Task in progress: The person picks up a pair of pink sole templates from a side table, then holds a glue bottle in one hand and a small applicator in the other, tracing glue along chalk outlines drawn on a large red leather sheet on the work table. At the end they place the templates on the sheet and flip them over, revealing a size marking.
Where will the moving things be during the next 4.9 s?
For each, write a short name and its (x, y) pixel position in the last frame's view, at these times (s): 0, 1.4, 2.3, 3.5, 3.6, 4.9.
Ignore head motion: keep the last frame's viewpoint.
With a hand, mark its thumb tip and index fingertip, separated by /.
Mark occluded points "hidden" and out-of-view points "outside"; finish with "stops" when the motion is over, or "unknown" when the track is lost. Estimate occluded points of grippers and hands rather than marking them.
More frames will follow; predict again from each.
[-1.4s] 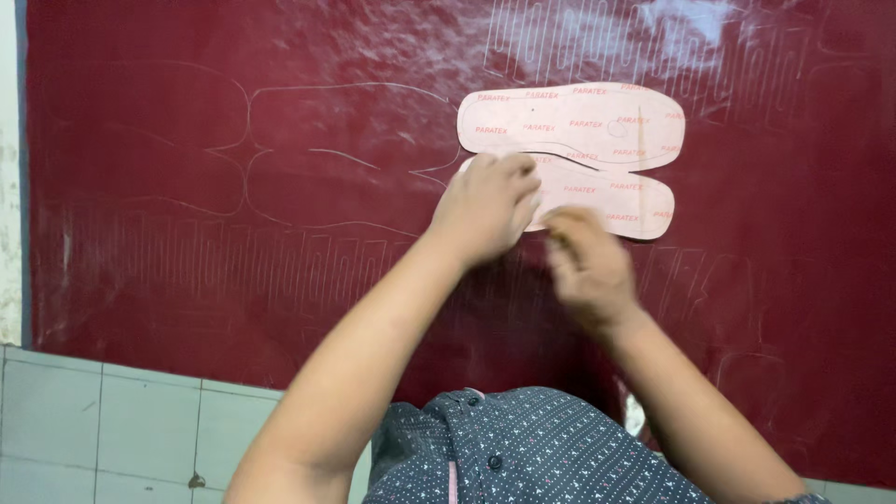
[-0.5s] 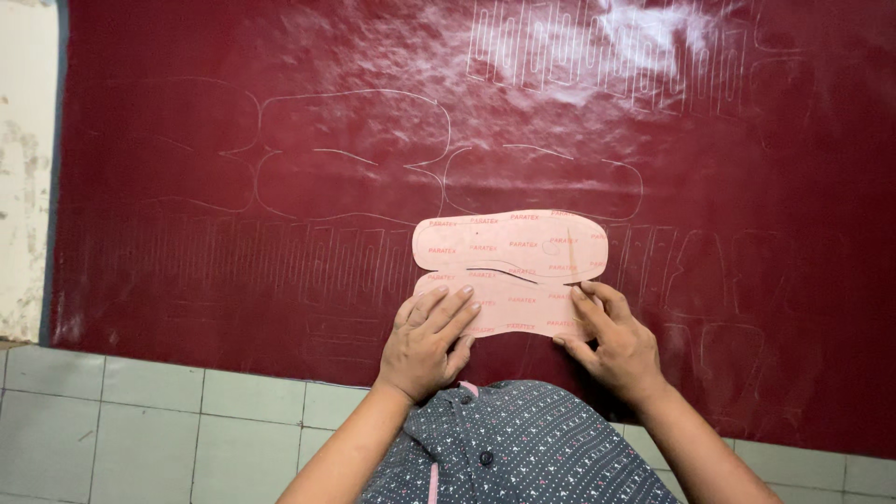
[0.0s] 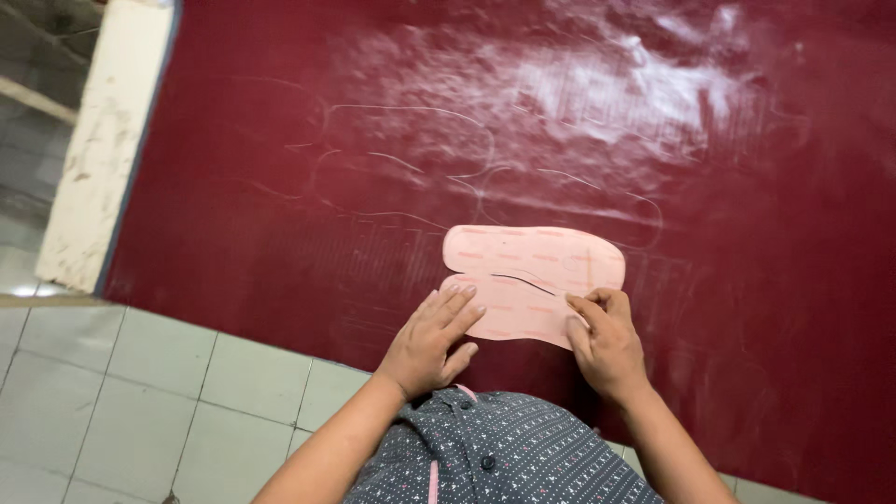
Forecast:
small bottle with red label: hidden outside outside outside outside (445, 327)
small teal applicator wad: hidden outside hidden hidden hidden (532, 481)
left hand: (471, 346)/(479, 306) (184, 285)/(184, 264) outside outside outside (459, 334)/(457, 314)
right hand: (570, 323)/(573, 298) (378, 239)/(379, 226) (140, 186)/(145, 161) (92, 194)/(108, 174) (80, 197)/(98, 177) (548, 459)/(551, 451)

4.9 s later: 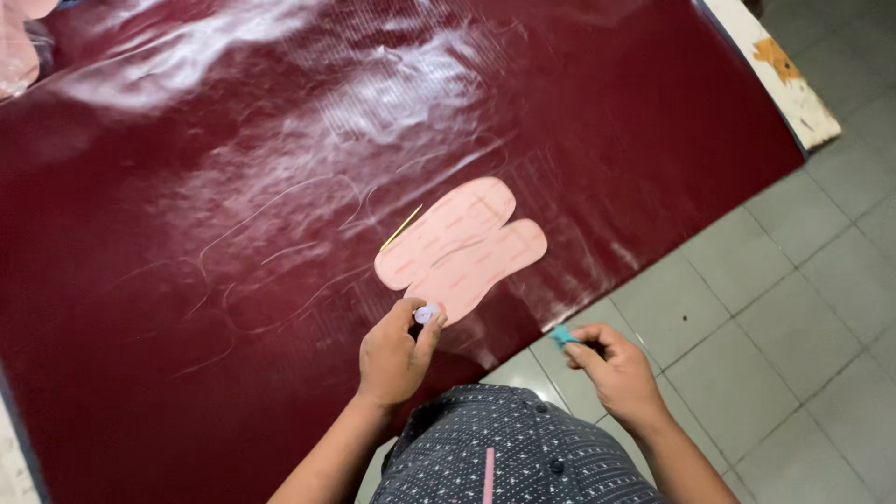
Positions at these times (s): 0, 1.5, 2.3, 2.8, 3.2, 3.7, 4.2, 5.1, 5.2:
small bottle with red label: (426, 314) (448, 231) (418, 196) (419, 192) (421, 190) (421, 185) (425, 178) (303, 215) (306, 219)
small teal applicator wad: (564, 337) (471, 183) (439, 179) (437, 177) (439, 173) (448, 170) (454, 178) (414, 8) (398, 38)
left hand: (440, 317)/(426, 308) (456, 254)/(436, 226) (416, 231)/(415, 197) (418, 227)/(415, 193) (420, 225)/(418, 193) (441, 217)/(414, 195) (448, 203)/(415, 190) (322, 231)/(285, 227) (327, 235)/(289, 232)
right hand: (571, 348)/(568, 343) (483, 234)/(472, 229) (458, 218)/(443, 220) (454, 215)/(441, 217) (456, 217)/(442, 217) (461, 215)/(445, 213) (462, 215)/(446, 214) (451, 105)/(450, 101) (439, 120)/(438, 117)

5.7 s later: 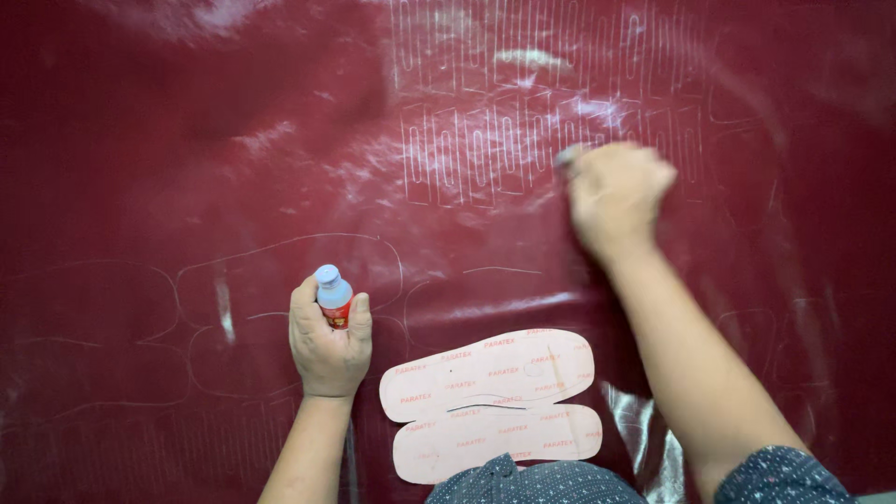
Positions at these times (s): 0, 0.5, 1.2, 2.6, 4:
small teal applicator wad: (566, 158) (505, 191) (466, 207) (439, 173) (399, 208)
right hand: (562, 166)/(566, 180) (539, 171)/(539, 182) (505, 175)/(508, 196) (458, 184)/(444, 186) (419, 191)/(407, 187)

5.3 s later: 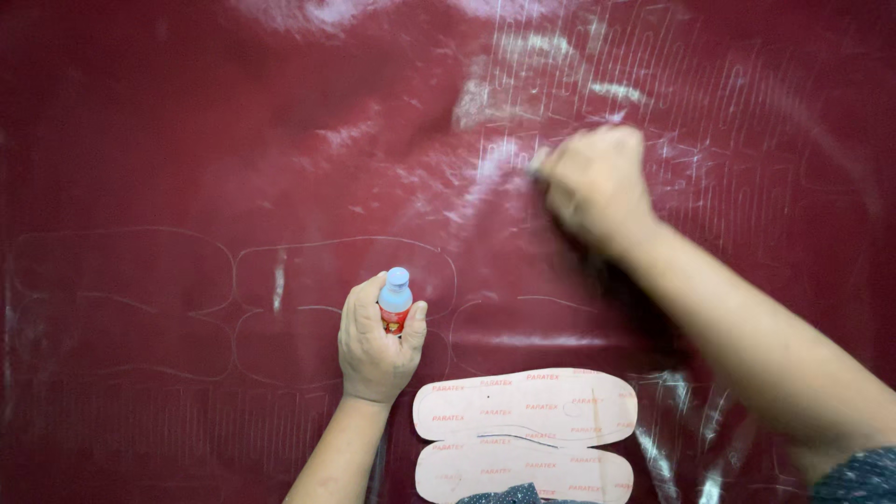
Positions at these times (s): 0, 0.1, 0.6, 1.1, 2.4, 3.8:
small bottle with red label: (395, 302) (395, 303) (394, 303) (392, 304) (462, 318) (516, 328)
small teal applicator wad: (536, 167) (510, 232) (517, 239) (544, 200) (548, 268) (536, 324)
left hand: (423, 303)/(383, 275) (422, 305)/(384, 275) (422, 304)/(382, 275) (420, 305)/(382, 275) (475, 333)/(460, 298) (501, 336)/(532, 310)
right hand: (536, 185)/(533, 194) (542, 213)/(530, 216) (541, 228)/(528, 221) (554, 213)/(547, 208) (569, 273)/(558, 264) (537, 330)/(529, 302)

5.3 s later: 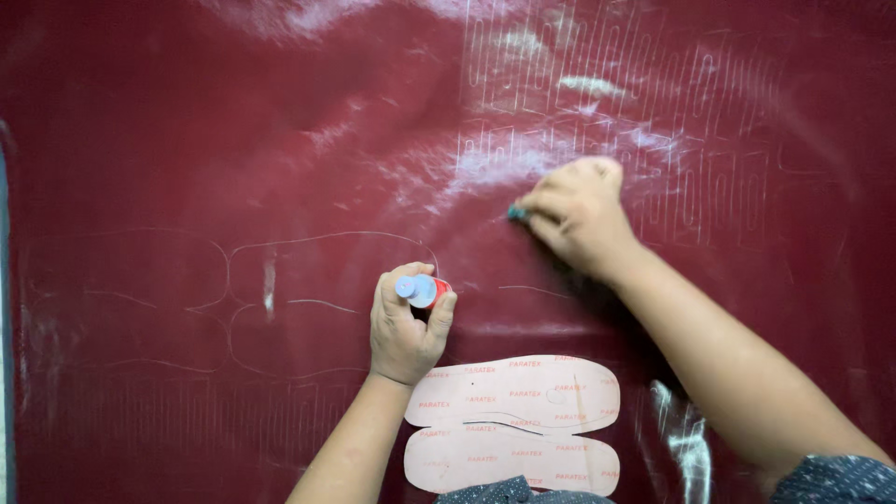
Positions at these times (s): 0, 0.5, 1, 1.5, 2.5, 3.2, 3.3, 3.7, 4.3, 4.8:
small teal applicator wad: (517, 213) (512, 158) (481, 155) (465, 234) (574, 208) (546, 216) (548, 205) (642, 186) (617, 252) (610, 194)
right hand: (529, 208)/(526, 203) (517, 168)/(514, 166) (483, 172)/(477, 173) (483, 231)/(478, 224) (587, 208)/(583, 204) (568, 202)/(562, 202) (562, 201)/(558, 195) (639, 201)/(631, 201) (635, 249)/(631, 241) (617, 207)/(612, 207)

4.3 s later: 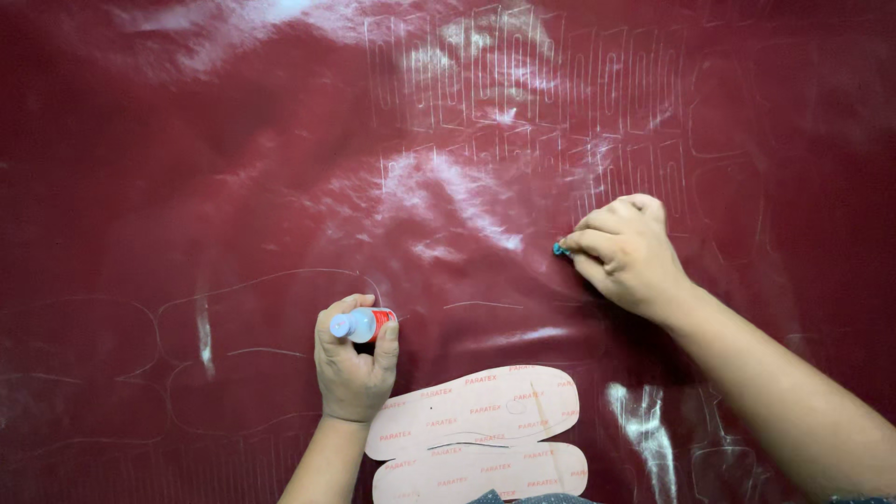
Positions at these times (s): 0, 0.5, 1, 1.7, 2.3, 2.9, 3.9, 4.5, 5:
small teal applicator wad: (560, 249) (543, 194) (567, 234) (580, 172) (583, 234) (603, 247) (592, 242) (608, 190) (598, 177)
right hand: (576, 244)/(571, 236) (551, 205)/(547, 206) (578, 227)/(580, 226) (591, 181)/(591, 181) (596, 232)/(593, 230) (615, 254)/(612, 247) (605, 247)/(608, 242) (618, 198)/(613, 190) (609, 185)/(604, 180)

